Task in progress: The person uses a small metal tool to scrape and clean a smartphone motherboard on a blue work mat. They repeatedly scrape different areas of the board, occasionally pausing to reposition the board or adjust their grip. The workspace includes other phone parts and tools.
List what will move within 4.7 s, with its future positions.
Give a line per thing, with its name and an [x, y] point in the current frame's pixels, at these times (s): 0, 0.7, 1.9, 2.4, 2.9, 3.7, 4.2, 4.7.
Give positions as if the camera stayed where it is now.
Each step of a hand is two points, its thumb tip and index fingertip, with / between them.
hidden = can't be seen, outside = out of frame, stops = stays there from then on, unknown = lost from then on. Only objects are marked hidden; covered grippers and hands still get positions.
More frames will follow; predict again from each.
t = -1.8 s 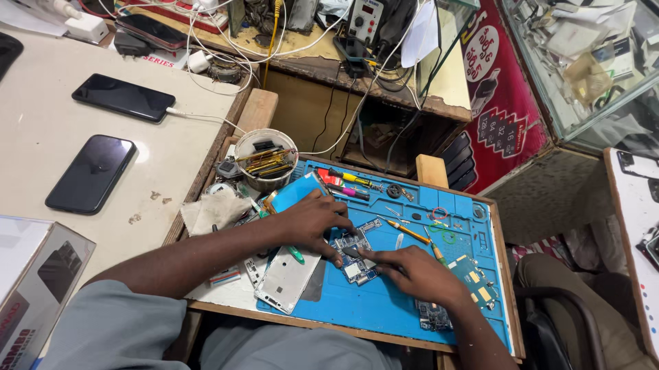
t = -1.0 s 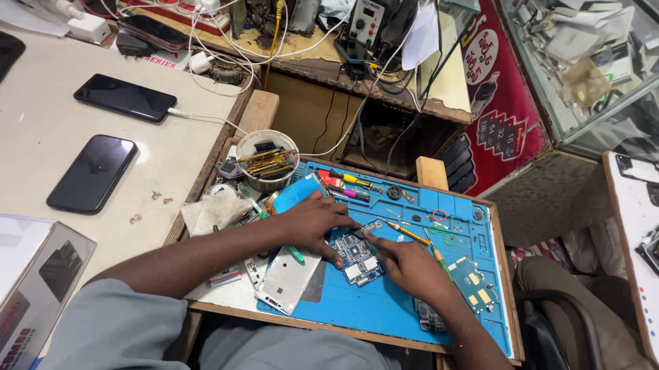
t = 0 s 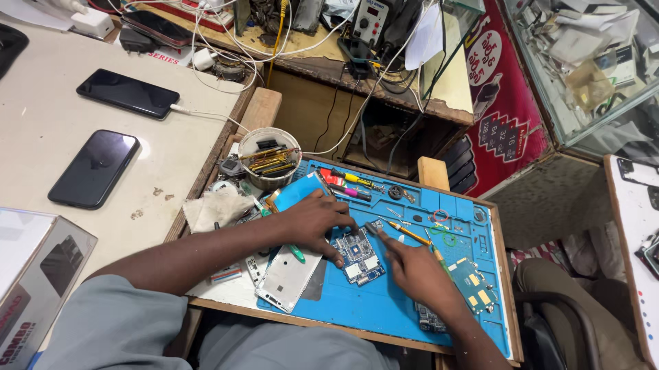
small metal scraping tool: [376, 231] [351, 251] [364, 261] [367, 240] [385, 227] [372, 237] [352, 249] [370, 265]
left hand: [335, 272]/[354, 233] [335, 271]/[353, 232] [336, 273]/[356, 234] [335, 272]/[354, 231] [335, 272]/[355, 231] [334, 271]/[353, 229] [334, 270]/[363, 222] [334, 271]/[357, 238]
right hand: [392, 258]/[380, 233] [376, 275]/[354, 252] [385, 279]/[366, 259] [376, 259]/[362, 236] [401, 252]/[393, 231] [385, 259]/[374, 236] [381, 275]/[356, 247] [400, 274]/[373, 259]

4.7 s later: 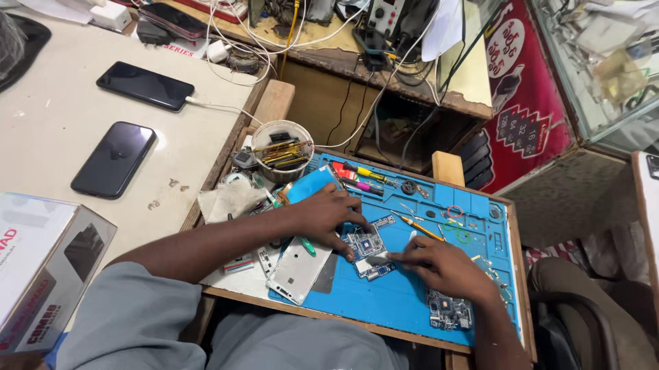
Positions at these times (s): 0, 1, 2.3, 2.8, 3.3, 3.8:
small metal scraping tool: [382, 259] [376, 264] [370, 256] [384, 249] [364, 259] [382, 248]

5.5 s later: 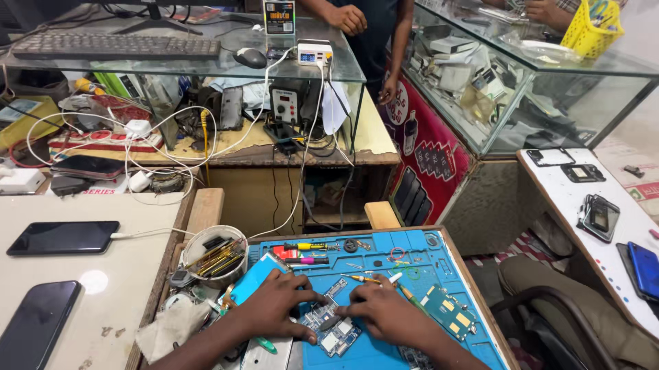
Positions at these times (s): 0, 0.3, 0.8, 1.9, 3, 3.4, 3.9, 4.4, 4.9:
left hand: [312, 349]/[325, 305] [311, 349]/[323, 301] [303, 340]/[323, 301] [306, 338]/[322, 301] [306, 339]/[319, 305] [306, 340]/[319, 308] [308, 340]/[318, 312] [308, 340]/[315, 312] [314, 331]/[310, 318]

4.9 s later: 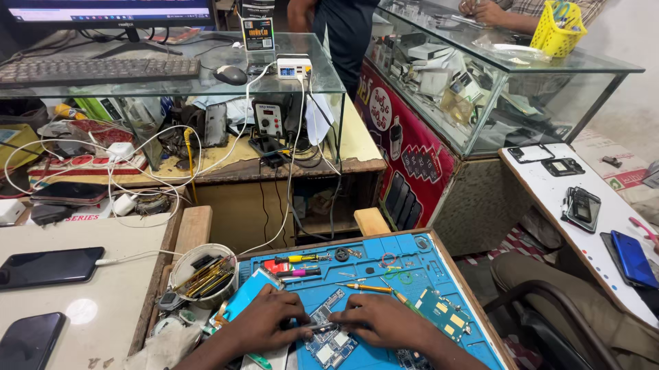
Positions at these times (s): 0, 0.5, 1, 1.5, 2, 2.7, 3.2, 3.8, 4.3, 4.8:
right hand: [351, 331]/[331, 319] [352, 336]/[331, 324] [350, 335]/[334, 328] [351, 342]/[326, 335] [352, 337]/[328, 332] [354, 334]/[331, 326] [347, 333]/[324, 322] stops

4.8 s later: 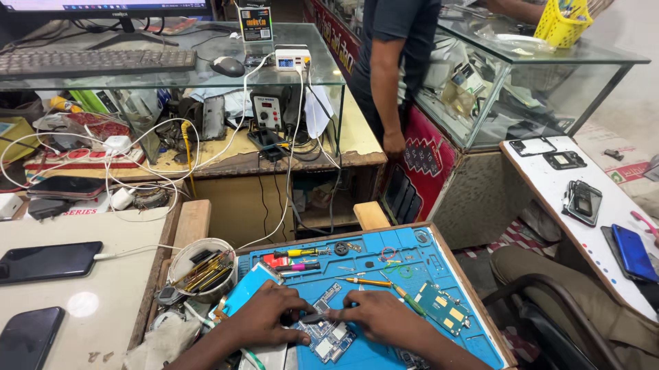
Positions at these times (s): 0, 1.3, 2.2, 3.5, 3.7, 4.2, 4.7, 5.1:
left hand: [306, 345]/[309, 317] [306, 345]/[311, 317] [307, 343]/[312, 315] [306, 345]/[311, 317] [309, 345]/[313, 314] [307, 346]/[314, 305] stops
right hand: [357, 323]/[325, 318] [365, 331]/[336, 327] [357, 330]/[327, 326] [358, 324]/[330, 314] [354, 327]/[326, 318] [362, 317]/[331, 305] [360, 325]/[327, 320] [363, 327]/[326, 319]

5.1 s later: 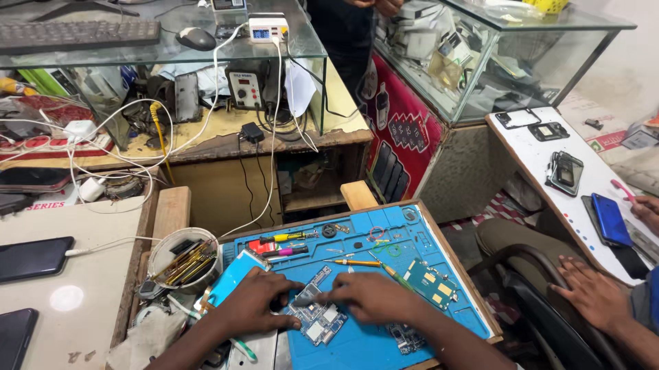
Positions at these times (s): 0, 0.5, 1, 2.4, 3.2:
small metal scraping tool: [308, 301] [320, 276] [319, 285] [332, 270] [329, 274]
right hand: [354, 307]/[317, 301] [362, 286]/[332, 275] [360, 293]/[329, 283] [372, 285]/[344, 270] [369, 284]/[345, 272]

